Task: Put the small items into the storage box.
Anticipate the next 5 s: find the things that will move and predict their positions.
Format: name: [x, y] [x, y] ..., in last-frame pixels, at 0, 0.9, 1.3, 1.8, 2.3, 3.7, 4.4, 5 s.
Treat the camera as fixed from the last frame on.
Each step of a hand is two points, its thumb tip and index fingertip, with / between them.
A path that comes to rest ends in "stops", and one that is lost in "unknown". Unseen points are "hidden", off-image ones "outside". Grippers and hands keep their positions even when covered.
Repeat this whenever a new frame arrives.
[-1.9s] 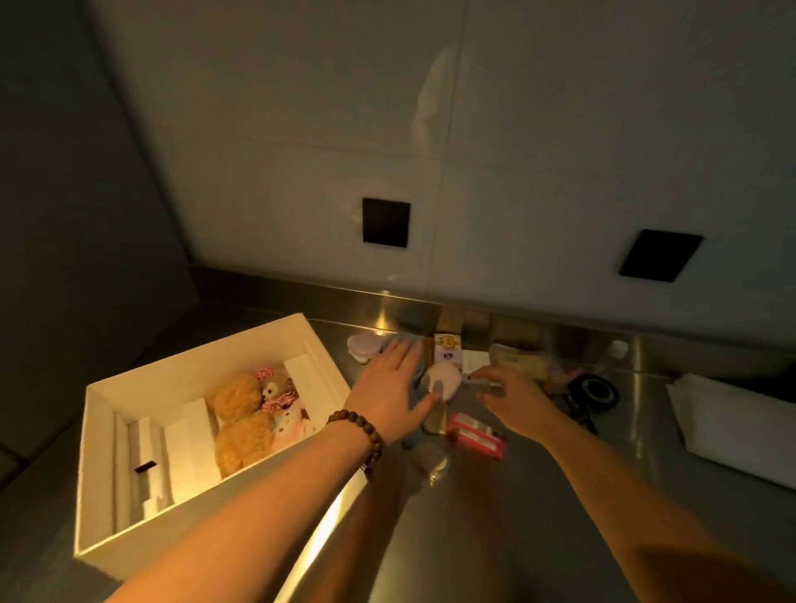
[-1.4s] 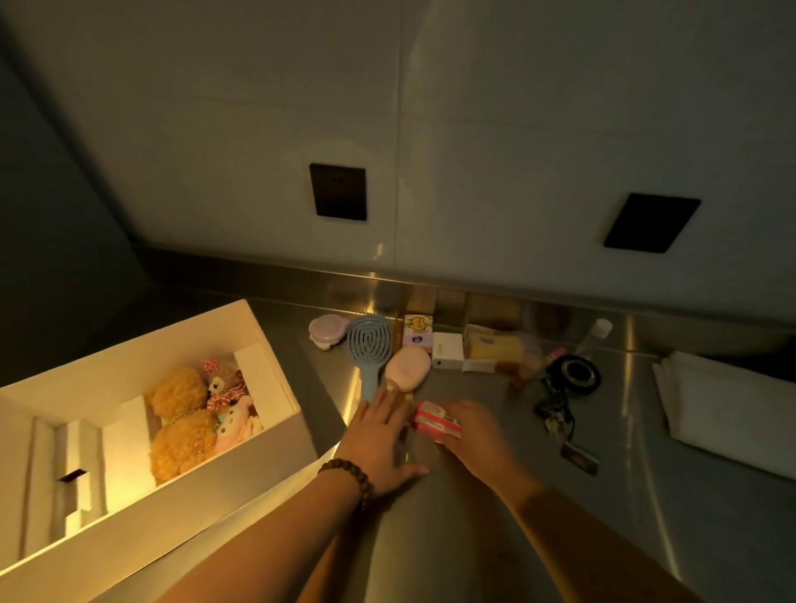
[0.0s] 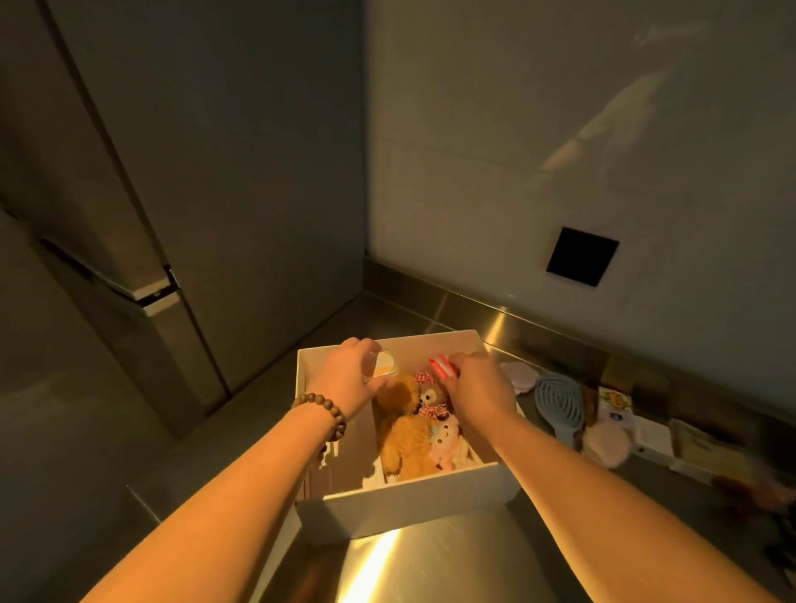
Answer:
small pink-red box: [443, 368] [455, 371] [469, 396] stops
small jar with yellow label: [383, 364] [398, 386] [450, 379] [462, 377] [467, 368] [460, 373] stops
pale pink oval case: [606, 444] [606, 444] [606, 444] [606, 444] [606, 444] [633, 430] [483, 396] [481, 433]
white charger block: [653, 440] [653, 440] [653, 440] [653, 440] [653, 440] [657, 444] [576, 380] [551, 394]
left hand: [394, 372]/[384, 348] [402, 396]/[399, 368] [446, 379]/[450, 371] [457, 381]/[448, 368] [475, 365]/[465, 342] [641, 451]/[622, 406] [479, 419]/[487, 365] [455, 430]/[487, 393]
right hand: [442, 367]/[444, 363] [455, 404]/[439, 363] [503, 371]/[498, 347] [526, 393]/[522, 363] [556, 414]/[551, 382] [639, 452]/[641, 423] [560, 399]/[571, 351] [536, 409]/[541, 363]

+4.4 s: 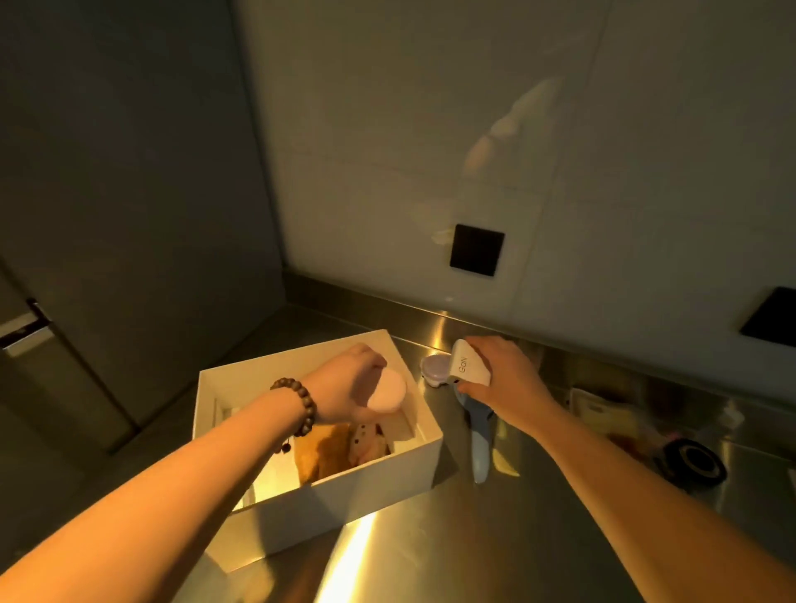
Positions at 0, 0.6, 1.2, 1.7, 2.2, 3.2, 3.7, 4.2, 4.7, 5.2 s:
pale pink oval case: [384, 390] [394, 427] stops
white charger block: [469, 364] [453, 380] [443, 372] [350, 383] [344, 393] stops
cartoon tissue pack: [524, 384] [524, 384] [524, 384] [524, 384] [524, 384] [524, 384] [524, 384] [530, 387] [539, 413] [528, 467]
clear bag with yellow contents: [607, 419] [607, 419] [607, 419] [607, 419] [607, 419] [607, 419] [607, 419] [614, 421] [605, 430] [597, 459]
left hand: [383, 414]/[390, 360] [372, 428]/[400, 388] [377, 440]/[392, 409] [340, 401]/[329, 345] [342, 405]/[341, 375] [371, 375]/[358, 347] [523, 403]/[509, 368] [543, 412]/[531, 363] [550, 439]/[546, 395] [539, 493]/[535, 449]
right hand: [456, 383]/[463, 337] [440, 396]/[443, 352] [434, 392]/[434, 343] [341, 406]/[334, 352] [343, 399]/[329, 376] [396, 375]/[394, 342] [553, 436]/[549, 419] [555, 416]/[558, 385] [556, 437]/[556, 402] [561, 493]/[545, 468]

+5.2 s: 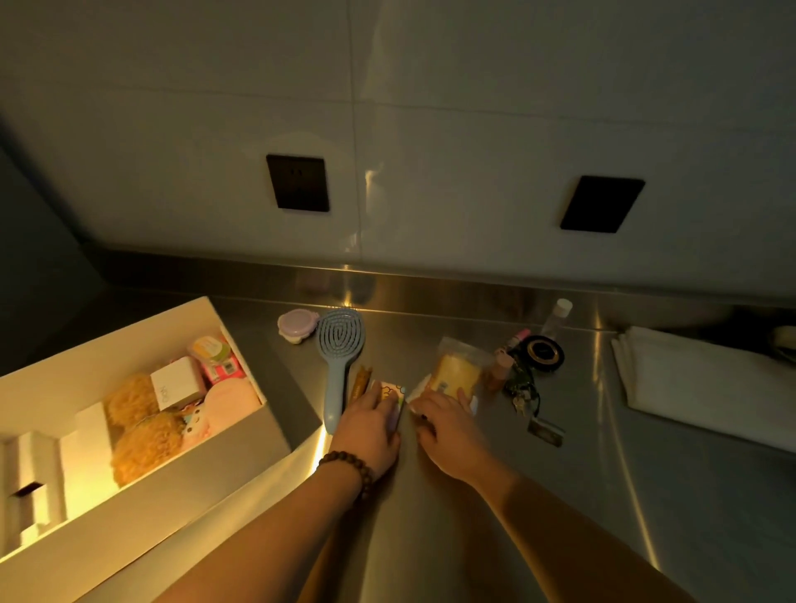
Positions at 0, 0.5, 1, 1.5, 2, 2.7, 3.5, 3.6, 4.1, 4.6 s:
cartoon tissue pack: [391, 402] [385, 403] [361, 389] [304, 341] [133, 373] [187, 411] [209, 391] [212, 396] [228, 393] [228, 393]
clear bag with yellow contents: [455, 375] [448, 382] [443, 387] [397, 356] [229, 301] [233, 303] [231, 302] [229, 301] [219, 301] [108, 380]
left hand: [401, 424]/[395, 382] [400, 424]/[388, 390] [375, 408]/[363, 369] [323, 360]/[307, 317] [150, 390]/[146, 348] [174, 423]/[198, 372] [225, 424]/[216, 384] [221, 429]/[221, 368] [237, 433]/[220, 363] [111, 430]/[50, 348]
right hand: [420, 418]/[406, 398] [416, 400]/[433, 368] [407, 403]/[436, 370] [377, 378]/[398, 342] [226, 330]/[235, 282] [229, 329]/[238, 285] [225, 327]/[235, 283] [224, 325]/[234, 282] [216, 329]/[223, 282] [103, 400]/[116, 350]

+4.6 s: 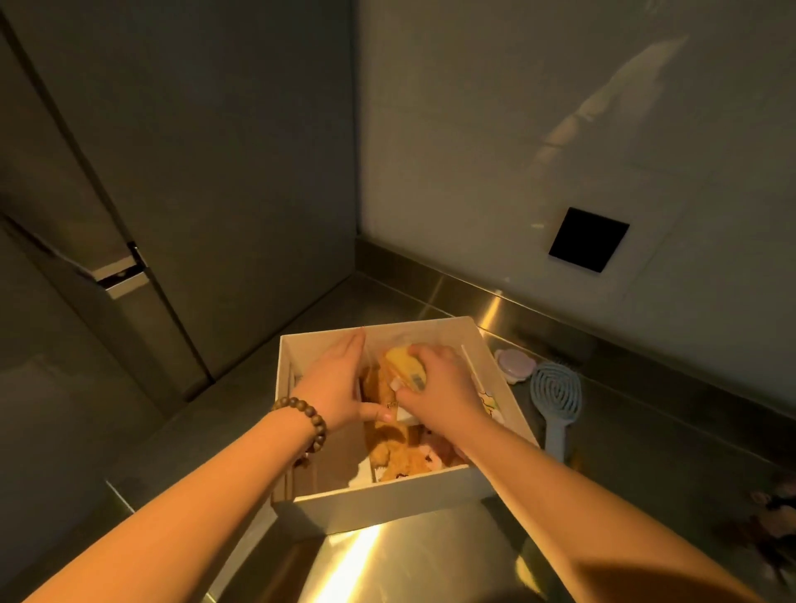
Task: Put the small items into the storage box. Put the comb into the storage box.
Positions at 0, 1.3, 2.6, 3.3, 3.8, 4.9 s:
clear bag with yellow contents: [402, 367] hidden [409, 399] stops
blue hairbrush: [556, 402] [556, 402] [574, 405] [632, 343] [398, 323] [431, 444]
yellow comb with wooden handle: [532, 566] [532, 566] [576, 514] [719, 416] [501, 347] [436, 341]
left hand: [396, 410]/[366, 323] [491, 383]/[462, 327] [570, 462]/[555, 429] [605, 403]/[601, 361] [371, 378]/[367, 360] [353, 466]/[366, 462]
right hand: [393, 382]/[406, 342] [501, 377]/[488, 355] [577, 491]/[564, 461] [725, 435]/[737, 442] [528, 365]/[530, 379] [481, 359]/[483, 361]

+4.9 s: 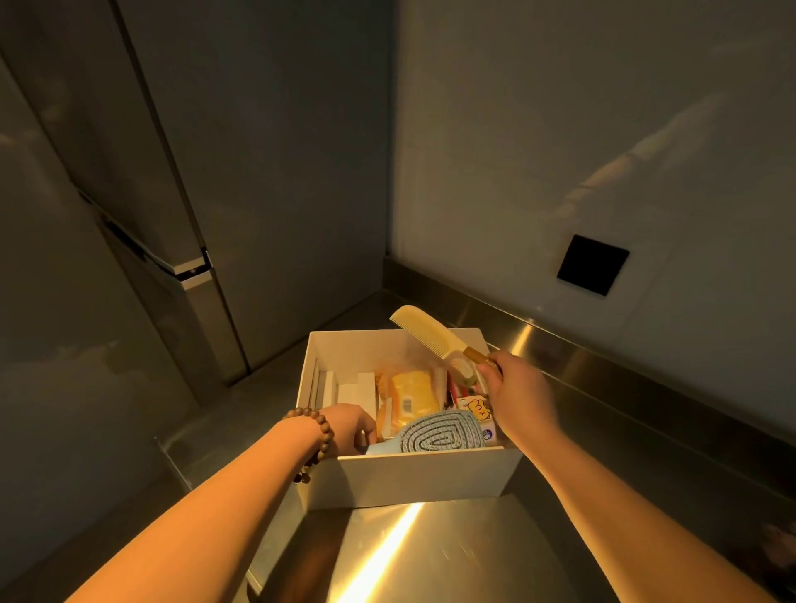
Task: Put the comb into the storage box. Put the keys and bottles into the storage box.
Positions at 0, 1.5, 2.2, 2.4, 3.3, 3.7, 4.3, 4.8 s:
yellow comb with wooden handle: [435, 336] [389, 430] hidden hidden hidden hidden hidden hidden
bunch of keys with green keychain: outside outside outside outside outside [780, 582] [745, 477] [436, 349]
peach cosmetic bottle: [780, 551] [780, 551] [780, 551] [780, 551] [783, 550] [768, 540] [653, 395] [344, 315]
left hand: [362, 448]/[373, 447] [375, 428]/[376, 430] [452, 389]/[439, 366] [537, 406]/[521, 370] [795, 578]/[787, 521] [776, 561]/[782, 535] [670, 416]/[658, 382] [359, 322]/[350, 296]
right hand: [479, 360]/[483, 364] [426, 403]/[423, 406] [489, 386]/[487, 356] [568, 425]/[563, 391] outside [768, 582]/[769, 557] [718, 456]/[724, 433] [423, 319]/[426, 301]

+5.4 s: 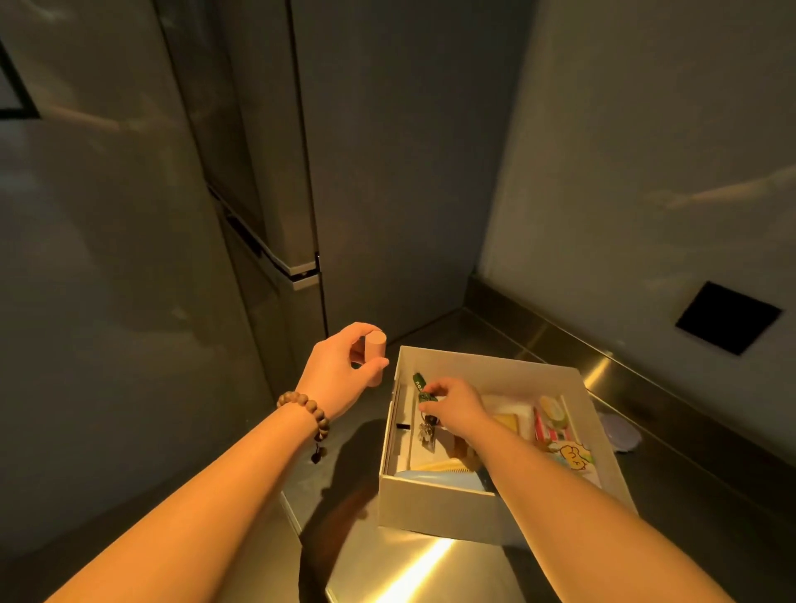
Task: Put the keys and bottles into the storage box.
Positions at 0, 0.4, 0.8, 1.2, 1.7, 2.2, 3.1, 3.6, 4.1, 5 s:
bunch of keys with green keychain: [427, 410] [423, 436] [423, 436] [423, 436] [423, 436] [423, 436] [423, 436] [423, 436] hidden hidden
peach cosmetic bottle: [374, 352] [416, 354] [456, 363] [436, 378] [426, 393] [431, 378] [464, 399] [489, 414] stops
left hand: [386, 356]/[380, 330] [427, 361]/[415, 338] [453, 371]/[447, 353] [409, 369]/[408, 345] [406, 371]/[405, 344] [407, 368]/[406, 341] [483, 367]/[481, 330] outside outside outside
right hand: [417, 401]/[419, 389] [434, 349]/[431, 339] [444, 355]/[447, 344] [432, 375]/[429, 367] [423, 390]/[421, 392] [428, 378]/[427, 376] [526, 376]/[528, 360] outside outside outside

